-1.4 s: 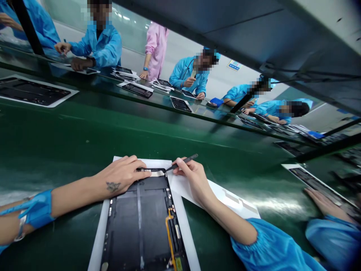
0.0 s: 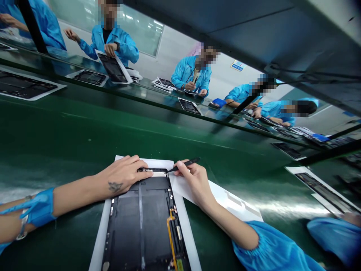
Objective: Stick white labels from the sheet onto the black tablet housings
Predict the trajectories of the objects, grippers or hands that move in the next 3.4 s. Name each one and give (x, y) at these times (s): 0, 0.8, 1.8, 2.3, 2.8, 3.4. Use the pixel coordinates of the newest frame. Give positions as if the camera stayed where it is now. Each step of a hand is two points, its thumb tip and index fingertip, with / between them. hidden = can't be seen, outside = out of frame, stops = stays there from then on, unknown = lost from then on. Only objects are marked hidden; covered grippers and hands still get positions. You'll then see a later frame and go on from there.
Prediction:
black tweezers: (183, 165) (187, 158) (157, 169) (172, 183) (165, 180) (184, 166)
left hand: (134, 173)/(152, 174) (142, 173)/(160, 173) (138, 174)/(147, 176) (138, 173)/(147, 175) (137, 174)/(147, 176) (135, 164)/(146, 155)
right hand: (177, 161)/(174, 169) (181, 155)/(174, 159) (164, 172)/(162, 174) (168, 183)/(159, 181) (164, 176)/(152, 175) (176, 161)/(172, 167)

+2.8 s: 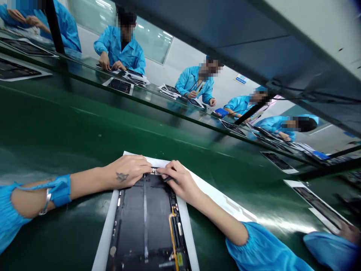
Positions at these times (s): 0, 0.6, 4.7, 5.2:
black tweezers: (168, 178) (187, 167) (182, 149) (186, 150)
left hand: (142, 170)/(150, 173) (141, 162)/(151, 154) unknown
right hand: (167, 175)/(155, 173) (180, 161)/(176, 167) (177, 151)/(177, 147) (180, 150)/(180, 148)

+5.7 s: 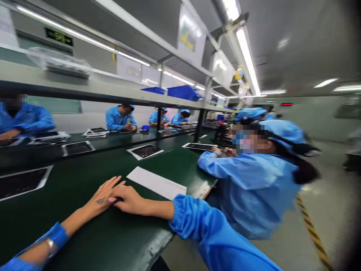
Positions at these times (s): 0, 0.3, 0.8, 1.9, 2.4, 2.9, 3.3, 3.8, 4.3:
black tweezers: (118, 199) (116, 228) (122, 207) (124, 161) (110, 185) (202, 172) (192, 171) (182, 180) (180, 181)
black tablet housing on white foam: (146, 151) (146, 151) (146, 151) (140, 156) (104, 186) (78, 255) (89, 251) stops
white label backing sheet: (157, 183) (157, 183) (157, 183) (157, 183) (157, 183) (157, 183) (153, 183) (145, 196) (143, 195)
left hand: (116, 198)/(122, 185) (136, 194)/(142, 184) (133, 206)/(138, 200) (130, 223)/(136, 211) (87, 199)/(94, 198) (108, 270)/(120, 248) (164, 199)/(167, 189) (169, 204)/(176, 197) (168, 205)/(176, 197)
right hand: (109, 203)/(108, 205) (101, 225)/(108, 233) (112, 202)/(112, 208) (121, 164)/(122, 161) (104, 189)/(105, 192) (200, 162)/(192, 173) (189, 169)/(186, 174) (177, 177)/(178, 185) (175, 178)/(177, 186)

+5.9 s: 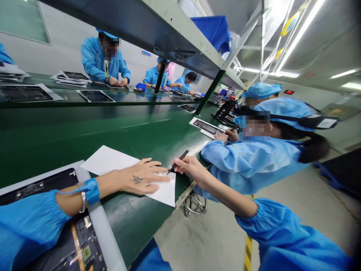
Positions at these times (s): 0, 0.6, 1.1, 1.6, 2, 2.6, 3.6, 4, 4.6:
black tweezers: (178, 162) (195, 145) (63, 162) (70, 162) (69, 163) (72, 163) (75, 162) (70, 172) (70, 179)
white label backing sheet: (131, 175) (131, 191) (82, 194) stops
small white label: (166, 175) (173, 151) (78, 179) (86, 183) (87, 182) (89, 183) (88, 183) (87, 183) (84, 186)
left hand: (156, 187)/(169, 182) (102, 164)/(107, 160) (39, 201)/(55, 194) (40, 203)/(58, 197) (38, 202)/(58, 196) (40, 202)/(58, 196) (37, 204)/(66, 191) (37, 205)/(62, 194) (36, 204)/(61, 194)
right hand: (171, 159)/(174, 167) (187, 143)/(184, 148) (41, 161)/(68, 167) (51, 163)/(75, 169) (51, 164)/(77, 169) (54, 163)/(79, 169) (58, 163)/(83, 168) (58, 176)/(63, 181) (57, 183)/(58, 190)

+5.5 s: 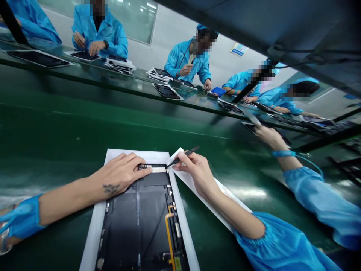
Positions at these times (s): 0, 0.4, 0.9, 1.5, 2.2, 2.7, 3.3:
black tweezers: (183, 157) (183, 157) (181, 156) (154, 163) (159, 165) (171, 178) (163, 174)
left hand: (136, 170)/(151, 170) (136, 170)/(151, 170) (136, 169)/(150, 169) (135, 166)/(143, 168) (135, 170)/(145, 170) stops
right hand: (178, 152)/(175, 159) (177, 154)/(173, 161) (176, 152)/(173, 159) (154, 165)/(154, 169) (167, 167)/(166, 170) (168, 180)/(157, 174) (160, 174)/(152, 173)

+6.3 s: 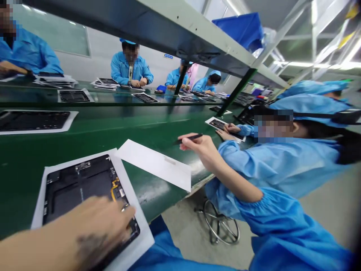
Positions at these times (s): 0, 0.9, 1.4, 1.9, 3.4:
black tweezers: (189, 139) (182, 149) (182, 149) (179, 149) hidden
black tablet housing on white foam: (87, 203) (97, 194) stops
left hand: (135, 207)/(135, 206) (166, 174)/(172, 166) stops
right hand: (180, 138)/(178, 139) (177, 145)/(177, 152) stops

